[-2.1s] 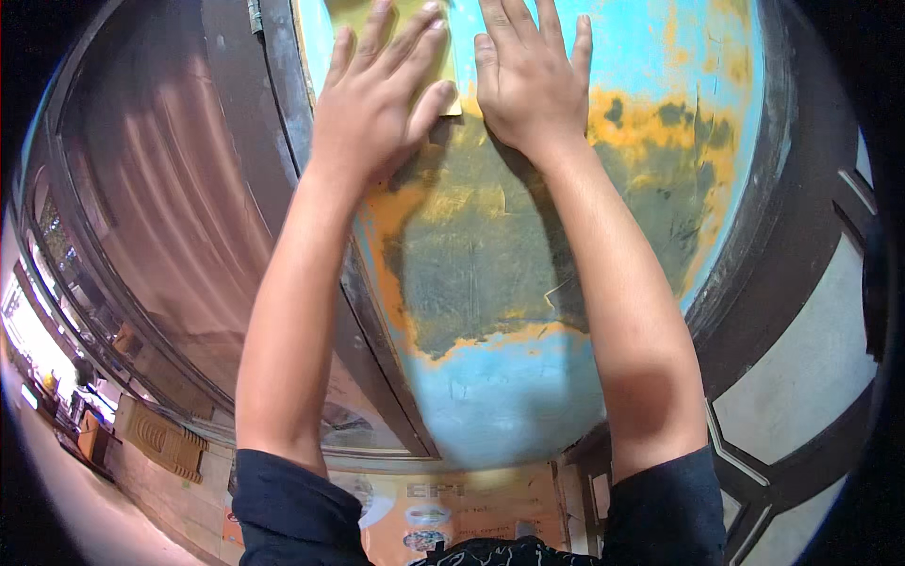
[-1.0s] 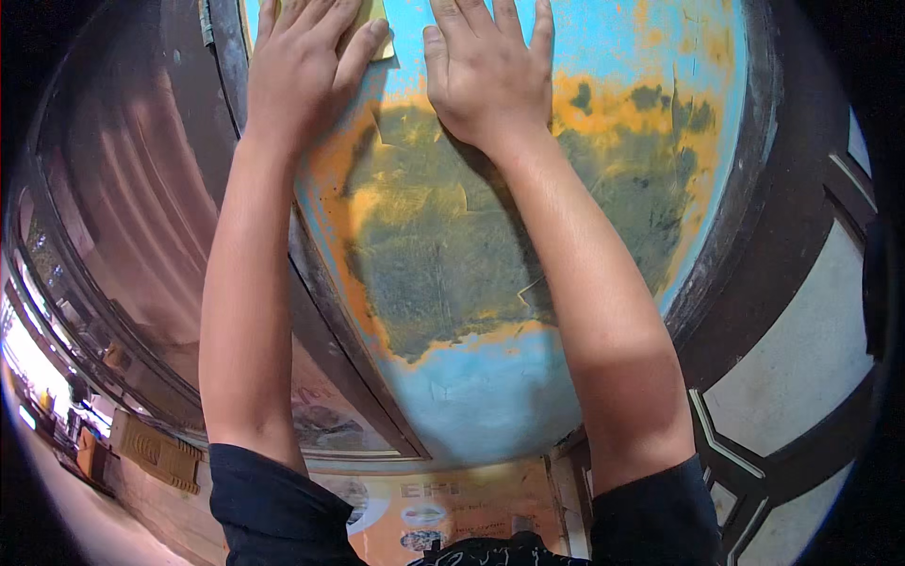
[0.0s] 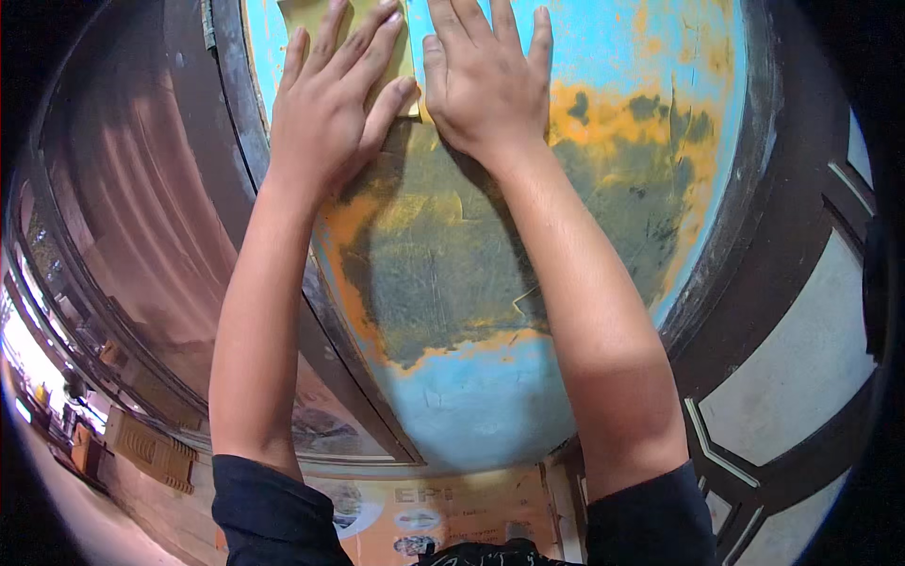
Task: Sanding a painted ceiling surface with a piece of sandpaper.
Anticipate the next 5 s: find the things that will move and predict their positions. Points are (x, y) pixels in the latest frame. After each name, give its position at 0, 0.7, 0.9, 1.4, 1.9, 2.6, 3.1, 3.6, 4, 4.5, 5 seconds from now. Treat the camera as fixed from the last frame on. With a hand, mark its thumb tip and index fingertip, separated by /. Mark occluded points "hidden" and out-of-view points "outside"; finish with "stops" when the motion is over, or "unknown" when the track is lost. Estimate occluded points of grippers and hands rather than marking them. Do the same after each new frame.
yellow-green sandpaper sheet: (353, 50) (363, 25) (364, 65) (320, 52) (341, 52) (361, 63) (373, 72) (369, 60) (378, 14) outside (467, 2)
left hand: (408, 73)/(398, 11) (410, 41)/outside (410, 90)/(405, 33) (373, 74)/(365, 17) (387, 73)/(390, 17) (403, 81)/(402, 24) (416, 93)/(418, 39) (416, 79)/(426, 20) (421, 42)/outside (459, 26)/outside (501, 37)/outside

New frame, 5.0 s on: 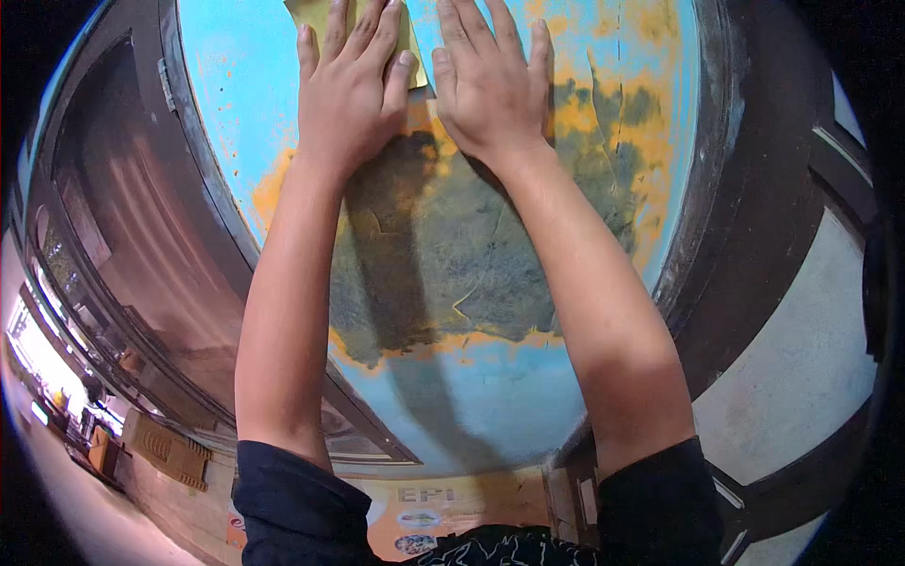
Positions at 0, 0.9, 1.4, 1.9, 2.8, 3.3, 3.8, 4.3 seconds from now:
yellow-green sandpaper sheet: (359, 31) (429, 40) (433, 55) (443, 65) (467, 59) (487, 51) (504, 44) (536, 36)
left hand: (396, 56)/(386, 1) (371, 68)/(357, 9) (355, 52)/outside (363, 58)/outside (401, 55)/outside (419, 44)/outside (434, 45)/outside (443, 37)/outside
right hand: (437, 46)/outside (383, 39)/outside (388, 58)/outside (406, 68)/(413, 2) (430, 52)/outside (450, 43)/outside (477, 38)/outside (510, 20)/outside

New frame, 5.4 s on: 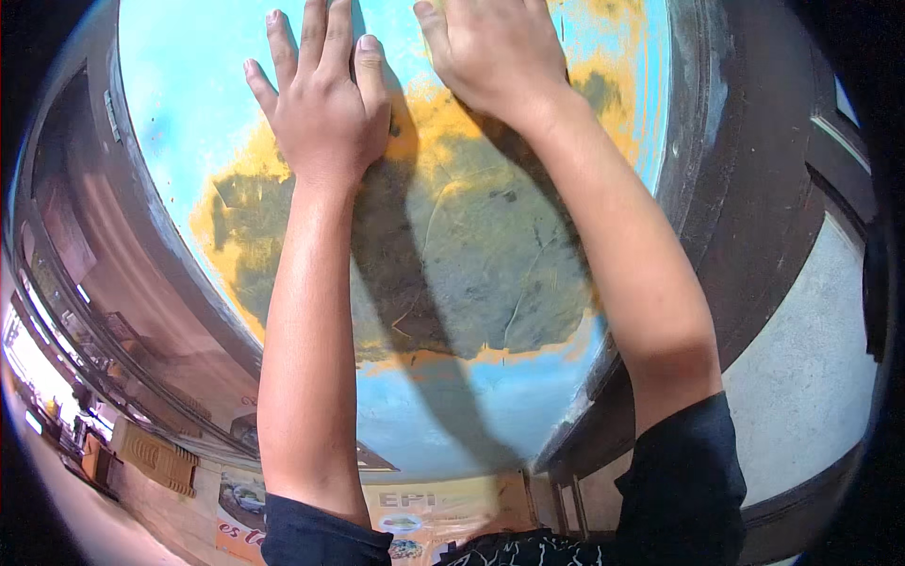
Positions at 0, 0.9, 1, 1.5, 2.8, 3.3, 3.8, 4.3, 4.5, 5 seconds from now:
yellow-green sandpaper sheet: (488, 20) (499, 28) (497, 21) (480, 28) (548, 40) (559, 30) (574, 15) (590, 18) (596, 61) (605, 64)
left hand: (358, 36)/outside (384, 44)/outside (388, 44)/outside (397, 43)/outside (467, 16)/outside (474, 21)/outside (481, 27)/outside stops
right hand: (422, 4)/outside (450, 29)/outside (449, 14)/outside (427, 16)/outside (519, 48)/outside (519, 34)/outside (540, 21)/outside (555, 18)/outside (562, 57)/(580, 0) (568, 60)/(588, 2)

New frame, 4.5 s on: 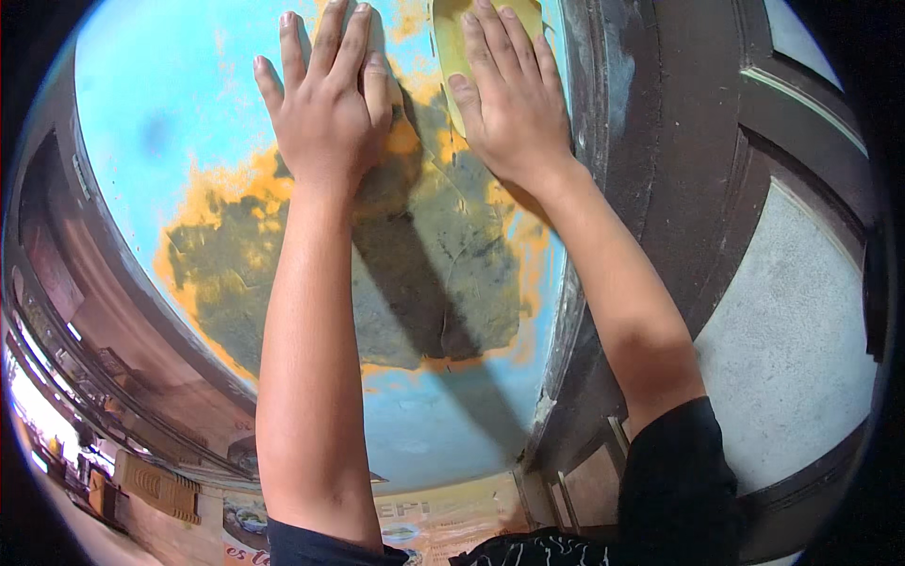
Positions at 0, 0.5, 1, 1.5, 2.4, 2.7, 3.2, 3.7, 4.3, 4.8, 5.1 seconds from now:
yellow-green sandpaper sheet: (493, 62) (504, 64) (510, 57) (502, 56) (480, 17) (473, 53) (474, 48) (469, 57) (479, 44) (493, 50) (493, 59)
right hand: (455, 67)/(471, 3) (464, 69)/(482, 3) (468, 68)/outside (454, 71)/(476, 7) (422, 21)/outside (421, 70)/outside (415, 70)/outside (416, 74)/(435, 2) (424, 41)/outside (436, 54)/outside (440, 68)/outside

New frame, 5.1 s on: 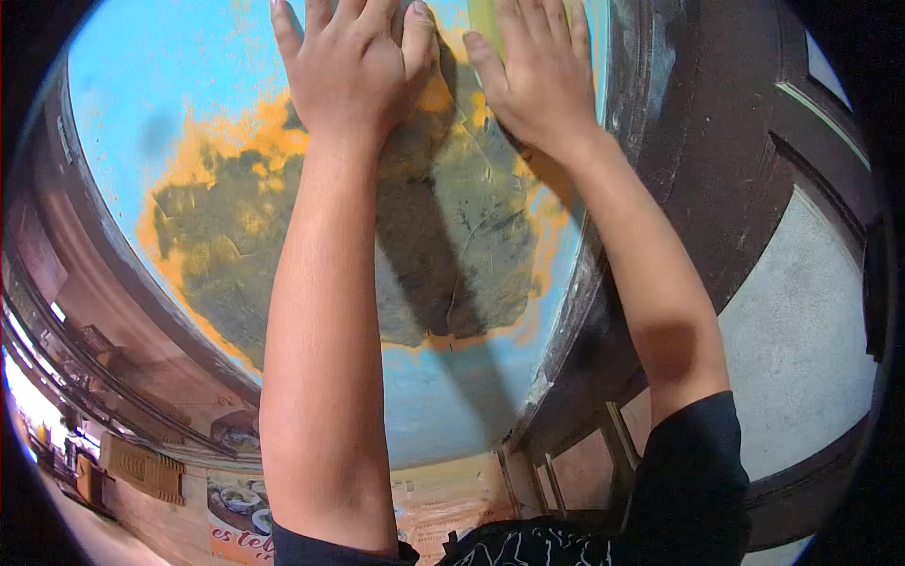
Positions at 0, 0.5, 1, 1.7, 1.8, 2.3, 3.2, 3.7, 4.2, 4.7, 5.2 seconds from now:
yellow-green sandpaper sheet: (527, 28) (524, 17) outside (532, 51) (532, 50) (537, 39) outside outside outside (533, 22) (535, 17)
left hand: (409, 5)/outside (428, 13)/outside unknown
right hand: (471, 29)/outside (468, 40)/outside (468, 15)/outside (479, 74)/(505, 2) (480, 73)/(507, 1) (480, 59)/outside (480, 8)/outside (483, 11)/outside (480, 14)/outside (481, 36)/outside (476, 27)/outside

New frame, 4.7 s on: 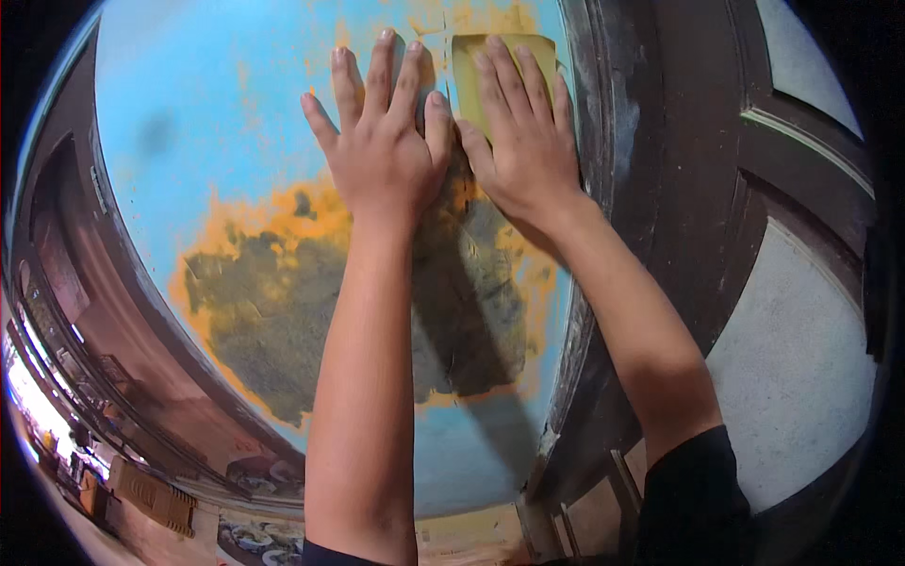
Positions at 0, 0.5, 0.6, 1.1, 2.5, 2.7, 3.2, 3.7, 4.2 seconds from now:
yellow-green sandpaper sheet: (508, 99) (510, 93) (504, 75) (500, 88) (497, 81) (505, 110) (510, 119) (509, 78) (508, 77)
right hand: (463, 118)/(480, 52) (458, 109)/(484, 40) (454, 95)/(480, 26) (451, 105)/(473, 34) (451, 97)/(472, 31) (462, 130)/(479, 65) (462, 144)/(482, 80) (457, 102)/(478, 37) (459, 103)/(480, 37)

